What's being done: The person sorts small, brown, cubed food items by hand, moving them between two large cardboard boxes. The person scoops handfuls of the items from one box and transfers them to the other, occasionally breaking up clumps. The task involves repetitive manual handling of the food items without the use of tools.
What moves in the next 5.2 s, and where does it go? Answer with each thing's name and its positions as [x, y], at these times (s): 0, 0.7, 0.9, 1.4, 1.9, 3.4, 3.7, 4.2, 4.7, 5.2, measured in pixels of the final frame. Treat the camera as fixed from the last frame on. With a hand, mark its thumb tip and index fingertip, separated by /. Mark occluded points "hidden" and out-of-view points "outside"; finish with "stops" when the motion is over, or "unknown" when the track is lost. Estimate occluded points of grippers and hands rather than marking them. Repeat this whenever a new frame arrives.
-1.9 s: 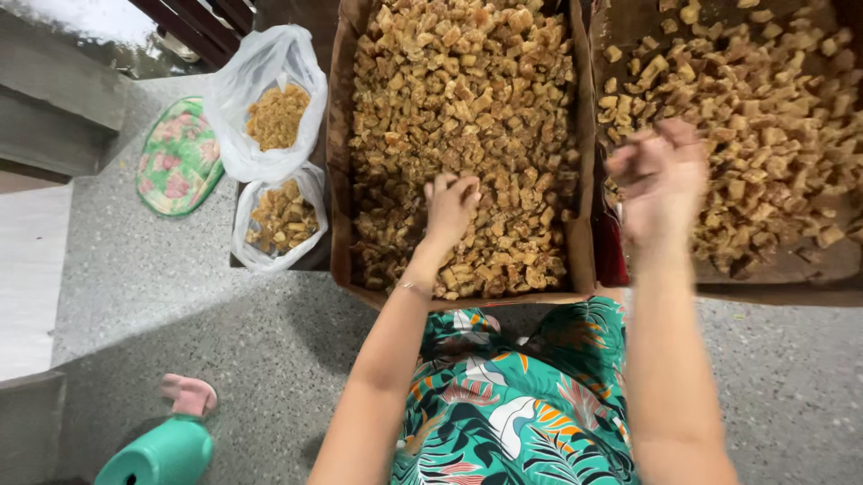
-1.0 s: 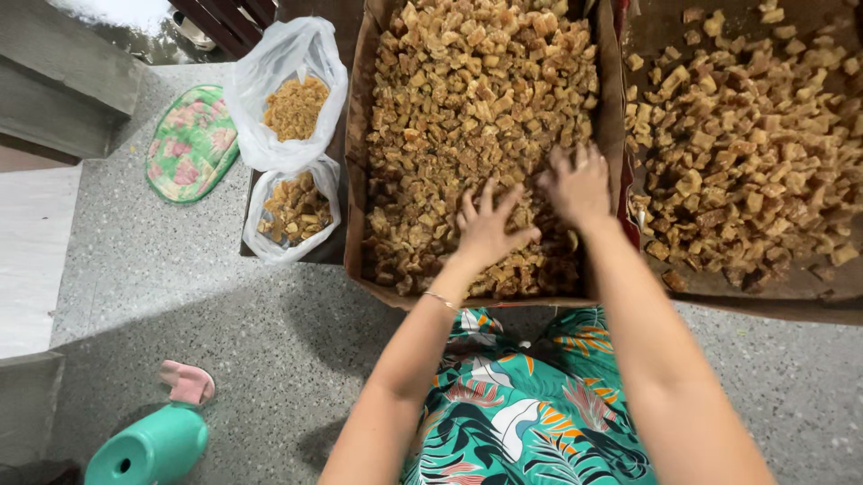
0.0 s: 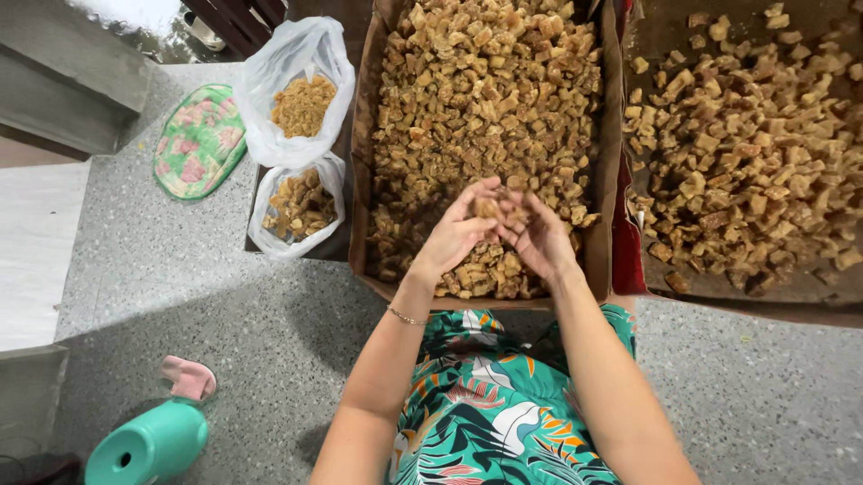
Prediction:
handful of brown food cubes: [499, 209] [497, 212] [500, 207] [507, 210] [500, 208] [520, 201] [519, 212] [511, 214] [543, 218] [567, 213]
left hand: [491, 221]/[496, 184] [502, 215]/[499, 187] [499, 215]/[496, 197] [492, 210]/[504, 198] [499, 216]/[499, 199] [490, 195]/[497, 178] [506, 206]/[504, 198] [503, 206]/[503, 197] [514, 200]/[518, 186] [511, 246]/[518, 227]
right hand: [531, 195]/[511, 191] [511, 213]/[506, 196] [514, 211]/[508, 198] [527, 201]/[510, 201] [512, 212]/[504, 206] [547, 194]/[523, 198] [532, 200]/[514, 198] [515, 212]/[506, 209] [570, 191]/[542, 183] [593, 189]/[575, 190]

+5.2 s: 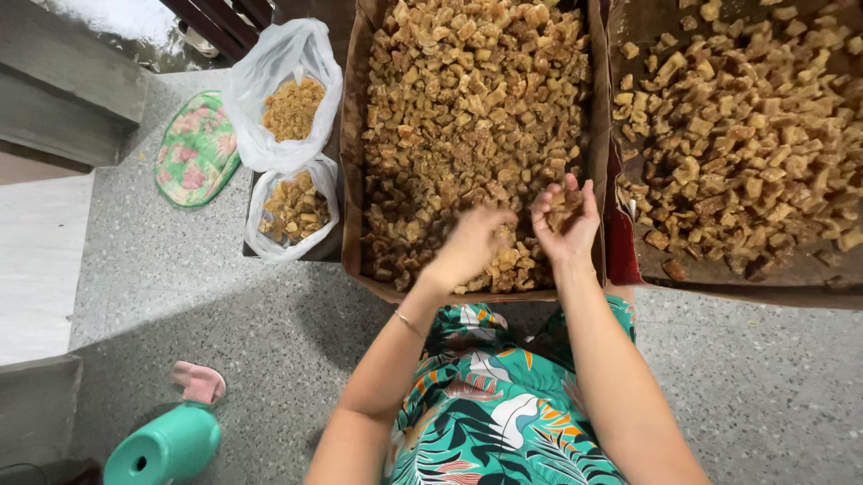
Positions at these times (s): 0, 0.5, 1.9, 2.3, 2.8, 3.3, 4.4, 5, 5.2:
handful of brown food cubes: [564, 205] [550, 204] [551, 203] [542, 205] [539, 203] [542, 206] hidden hidden hidden
left hand: [507, 240]/[514, 220] [468, 201]/[474, 184] [474, 196]/[471, 180] [525, 178]/[526, 161] [497, 163]/[513, 156] [526, 177]/[538, 160] [406, 166]/[371, 143] [436, 207]/[422, 187] [462, 221]/[461, 198]
right hand: [590, 180]/[571, 182] [581, 177]/[544, 173] [576, 183]/[543, 166] [569, 180]/[531, 166] [568, 178]/[531, 164] [569, 180]/[532, 172] [860, 145]/[840, 141] [519, 199]/[534, 174] [506, 219]/[518, 193]

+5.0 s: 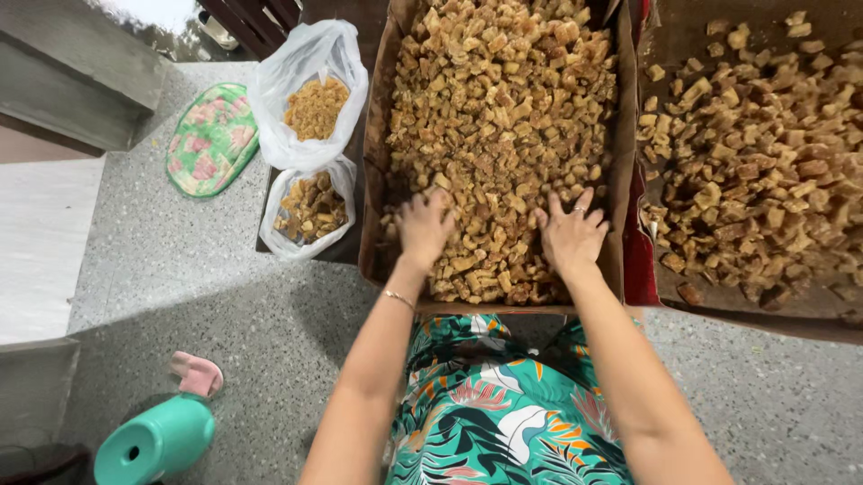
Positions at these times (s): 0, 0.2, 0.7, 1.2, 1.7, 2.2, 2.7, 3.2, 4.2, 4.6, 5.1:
handful of brown food cubes: hidden hidden hidden [487, 212] [546, 217] [544, 219] [551, 222] [547, 226] [565, 230] [553, 222] [576, 217]
left hand: [454, 214]/[441, 194] [479, 230]/[480, 208] [506, 238]/[503, 206] [480, 211]/[494, 200] [530, 211]/[538, 198] [535, 181]/[544, 173] [508, 176]/[519, 167] [535, 191]/[547, 166] [564, 249]/[575, 221] [548, 227]/[559, 202] [501, 226]/[519, 208]
right hand: [538, 212]/[554, 189] [524, 231]/[538, 206] [530, 218]/[555, 195] [538, 215]/[537, 194] [576, 201]/[557, 186] [588, 196]/[541, 185] [594, 194]/[545, 181] [583, 195]/[535, 187] [600, 195]/[541, 183] [581, 195]/[544, 195] [612, 200]/[583, 181]

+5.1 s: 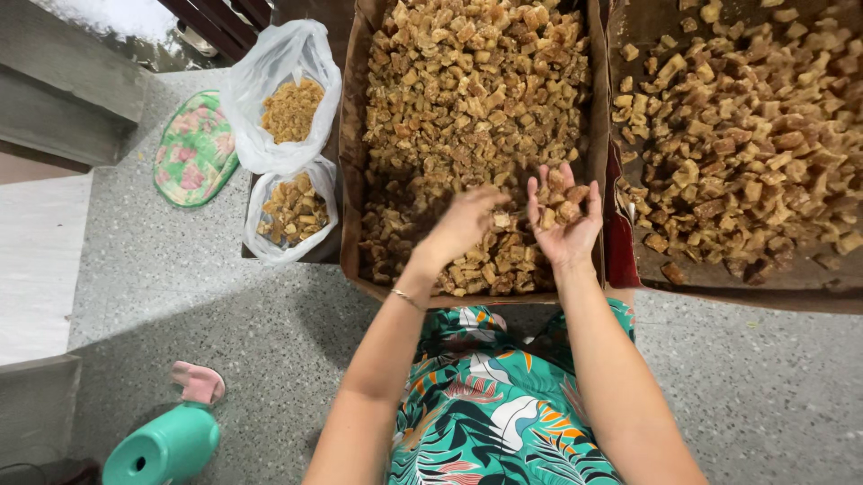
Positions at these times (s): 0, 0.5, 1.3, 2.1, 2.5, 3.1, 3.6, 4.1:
handful of brown food cubes: [561, 201] [558, 200] [528, 206] [541, 207] [547, 211] [692, 175] hidden hidden
left hand: [486, 215]/[504, 196] [486, 211]/[496, 193] [514, 186]/[524, 170] [525, 206]/[523, 186] [520, 209]/[555, 182] [454, 212]/[457, 192] [514, 207]/[509, 181] [478, 207]/[477, 188]
right hand: [597, 181]/[566, 164] [592, 183]/[560, 164] [546, 180]/[520, 180] [558, 179]/[539, 180] [569, 182]/[544, 172] [739, 151]/[719, 156] [728, 146]/[739, 133] [566, 176]/[551, 172]

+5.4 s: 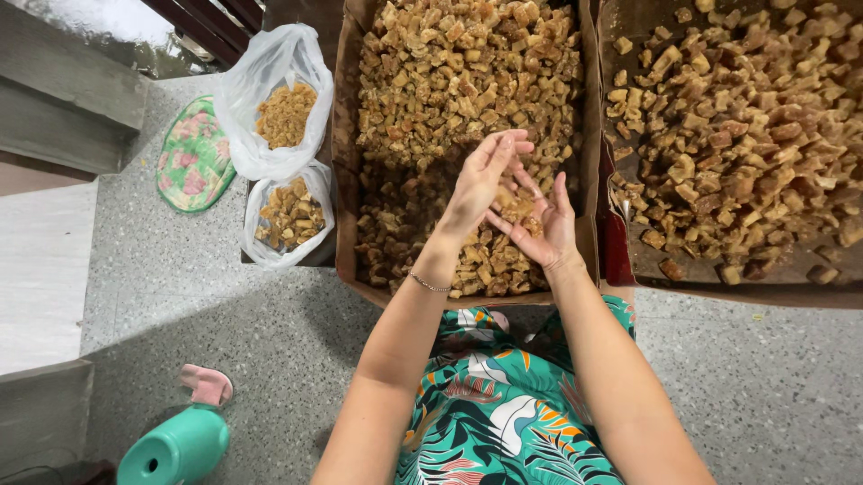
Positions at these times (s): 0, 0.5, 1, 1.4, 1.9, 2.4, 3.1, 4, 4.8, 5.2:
handful of brown food cubes: [518, 207] [534, 218] [539, 208] [544, 207] [527, 211] [526, 208] [540, 199] [546, 198] [541, 206] [537, 201]
left hand: [509, 144]/[527, 137] [523, 220]/[537, 201] [498, 200]/[502, 176] [485, 266]/[485, 231] [510, 204]/[520, 177] [517, 170]/[526, 148] [495, 193]/[502, 172] [453, 260]/[483, 225] [517, 211]/[549, 167] [502, 187]/[528, 153]
right hand: [566, 175]/[512, 169] [578, 176]/[521, 165] [576, 176]/[541, 173] [581, 176]/[550, 169] [567, 174]/[522, 168] [568, 174]/[521, 167] [585, 175]/[538, 159] [582, 177]/[551, 161] [576, 174]/[532, 169] [573, 174]/[534, 164]

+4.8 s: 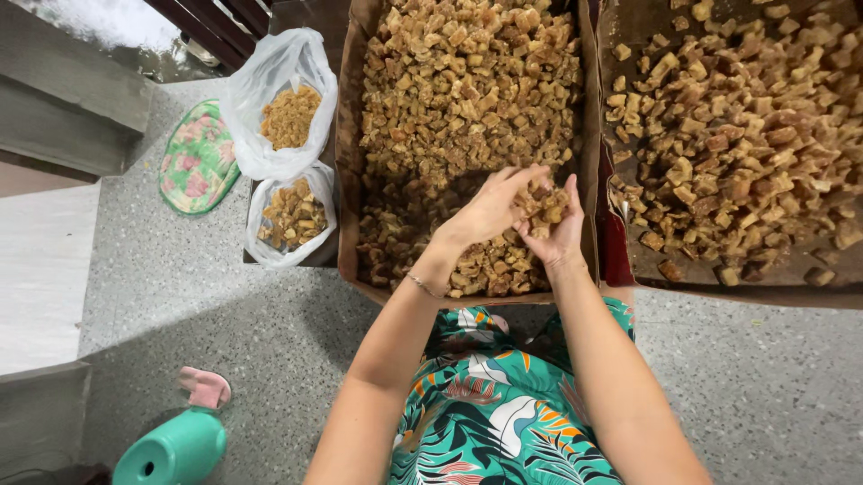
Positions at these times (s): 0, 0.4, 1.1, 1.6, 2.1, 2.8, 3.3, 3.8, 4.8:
handful of brown food cubes: [541, 206] [537, 200] [691, 194] hidden hidden hidden hidden hidden hidden
clump of brown food cubes: hidden hidden hidden [471, 213] [482, 206] [480, 215] [486, 221] [482, 227] [475, 225]
left hand: [517, 211]/[549, 167] [502, 186]/[529, 153] [478, 255]/[463, 214] [476, 233]/[472, 197] [482, 216]/[480, 194] [468, 209]/[472, 209] [474, 217]/[483, 207] [467, 208]/[486, 213] [459, 205]/[481, 219]
right hand: [576, 174]/[532, 169] [573, 174]/[535, 164] [741, 173]/[712, 163] [590, 181]/[587, 172] [504, 209]/[499, 194] [506, 218]/[500, 206] [512, 213]/[506, 198] [497, 226]/[495, 214] [503, 215]/[497, 213]

